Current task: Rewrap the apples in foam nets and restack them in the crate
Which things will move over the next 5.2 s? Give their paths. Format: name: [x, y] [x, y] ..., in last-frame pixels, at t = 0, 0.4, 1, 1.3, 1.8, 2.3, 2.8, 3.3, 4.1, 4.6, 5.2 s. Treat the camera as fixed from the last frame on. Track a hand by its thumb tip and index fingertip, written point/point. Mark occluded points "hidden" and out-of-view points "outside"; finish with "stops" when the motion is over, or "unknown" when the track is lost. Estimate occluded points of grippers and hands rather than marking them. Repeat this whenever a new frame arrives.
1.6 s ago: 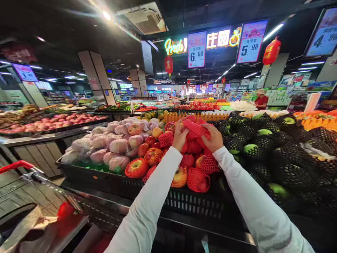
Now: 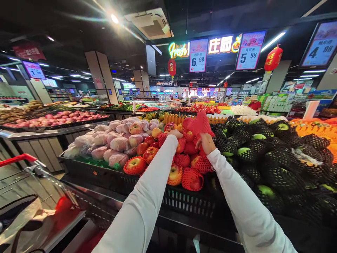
red-yellow apple: hidden hidden [188, 122] [188, 128] [189, 132] [192, 134] [187, 126] [190, 129] [188, 127] [172, 128] [177, 143]
red foam net: [200, 125] [202, 128] [197, 130] [197, 129] [194, 132] [196, 130] [191, 127] [193, 131] [191, 128] [174, 127] [179, 146]
right hand: [199, 131]/[197, 142] [196, 136]/[197, 138] [192, 140]/[195, 135] [192, 140]/[196, 130] [192, 141]/[197, 135] [192, 139]/[198, 135] [191, 135]/[204, 121] [191, 136]/[199, 122] [193, 136]/[200, 123] [207, 133]/[209, 128] [201, 133]/[201, 132]

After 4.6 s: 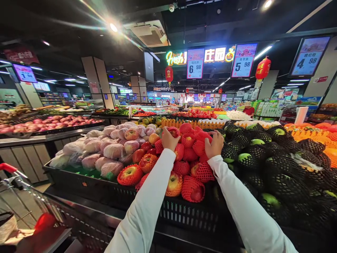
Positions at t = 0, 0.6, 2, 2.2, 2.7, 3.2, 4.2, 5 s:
red-yellow apple: [172, 134] [176, 150] [176, 152] [176, 152] [176, 152] hidden hidden hidden
red foam net: [173, 133] [178, 152] [179, 152] [179, 152] [179, 152] hidden hidden hidden
yellow-pink apple: [154, 138] [154, 138] hidden hidden [178, 127] [190, 137] [185, 135] [184, 131]
left hand: [179, 137]/[168, 128] [181, 140]/[174, 139] [160, 137]/[154, 132] [161, 137]/[151, 132] [173, 120]/[177, 120] [188, 130]/[191, 130] [180, 127]/[187, 129] [178, 125]/[188, 127]
right hand: [207, 139]/[208, 134] [200, 138]/[200, 138] [202, 134]/[204, 136] [199, 138]/[203, 139] [205, 136]/[206, 134] [211, 132]/[211, 132] [203, 135]/[213, 125] [195, 139]/[199, 125]

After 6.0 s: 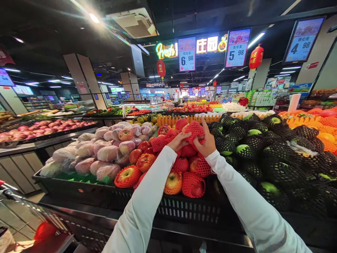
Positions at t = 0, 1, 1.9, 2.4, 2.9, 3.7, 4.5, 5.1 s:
yellow-pink apple: [193, 133] [186, 131] [197, 132] [197, 131] [199, 133] [144, 123] [165, 129] [164, 128]
red foam net: [194, 131] [188, 131] [198, 131] [197, 134] [200, 132] [145, 123] [167, 129] [165, 130]
left hand: [191, 132]/[195, 130] [179, 124]/[187, 124] [191, 131]/[189, 130] [189, 127]/[185, 130] [195, 139]/[197, 129] [149, 124]/[138, 127] [161, 129]/[161, 128] unknown
right hand: [194, 138]/[200, 118] [200, 131]/[198, 126] [189, 136]/[204, 123] [188, 137]/[204, 126] [204, 130]/[208, 128] [195, 132]/[205, 122] [194, 133]/[202, 123] [201, 137]/[198, 136]

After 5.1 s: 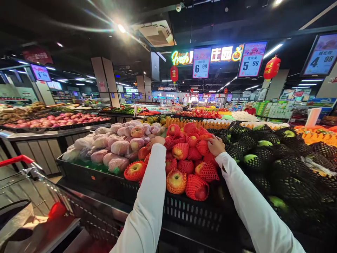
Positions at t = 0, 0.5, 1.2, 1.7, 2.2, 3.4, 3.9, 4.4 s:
red apple with yellow top: hidden hidden [159, 124] [185, 130] [187, 132] [201, 147] [196, 142] [201, 147]
red foam net: [207, 138] [208, 138] [209, 136] [205, 133] [204, 136] hidden [204, 130] [216, 128]

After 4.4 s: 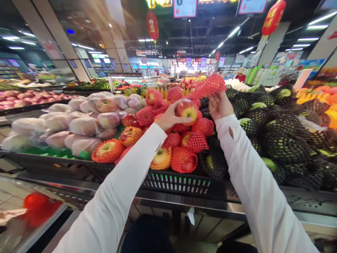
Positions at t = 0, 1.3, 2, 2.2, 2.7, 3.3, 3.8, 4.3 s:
red apple with yellow top: [187, 112] [175, 99] [184, 104] [184, 104] [181, 103] [168, 99] [174, 101] [174, 101]
red foam net: [207, 86] [191, 100] [191, 99] [189, 98] [185, 95] [171, 90] [180, 96] [172, 97]
left hand: [192, 121]/[191, 103] [188, 105]/[172, 86] [188, 111]/[182, 94] [189, 112]/[180, 96] [188, 112]/[173, 93] [173, 103]/[159, 88] [184, 105]/[172, 89] [167, 91]/[173, 91]
right hand: [222, 80]/[214, 92] [186, 110]/[189, 102] [190, 113]/[189, 98] [191, 112]/[189, 96] [194, 103]/[188, 89] [179, 103]/[176, 103] [182, 109]/[186, 87] [174, 109]/[175, 89]

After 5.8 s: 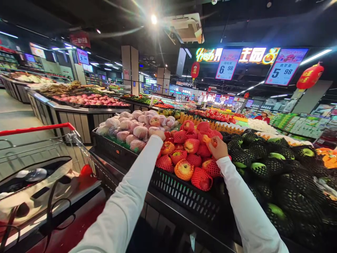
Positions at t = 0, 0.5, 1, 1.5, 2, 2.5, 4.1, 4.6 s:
dark red apple: hidden hidden hidden [168, 119] [204, 131] [212, 146] hidden [201, 133]
orange foam net: [209, 141] [217, 137] [221, 137] [224, 134] [216, 136] [217, 135] [214, 140] [208, 135]
left hand: [167, 137]/[164, 135] [176, 140]/[173, 141] [173, 140]/[169, 135] [174, 120]/[162, 115] [212, 136]/[201, 123] [217, 152]/[217, 142] unknown
right hand: [210, 142]/[210, 140] [219, 137]/[217, 135] [224, 140]/[225, 137] [227, 138]/[227, 140] [212, 140]/[217, 135] [211, 145]/[211, 135] [218, 142]/[219, 140] [212, 141]/[215, 144]

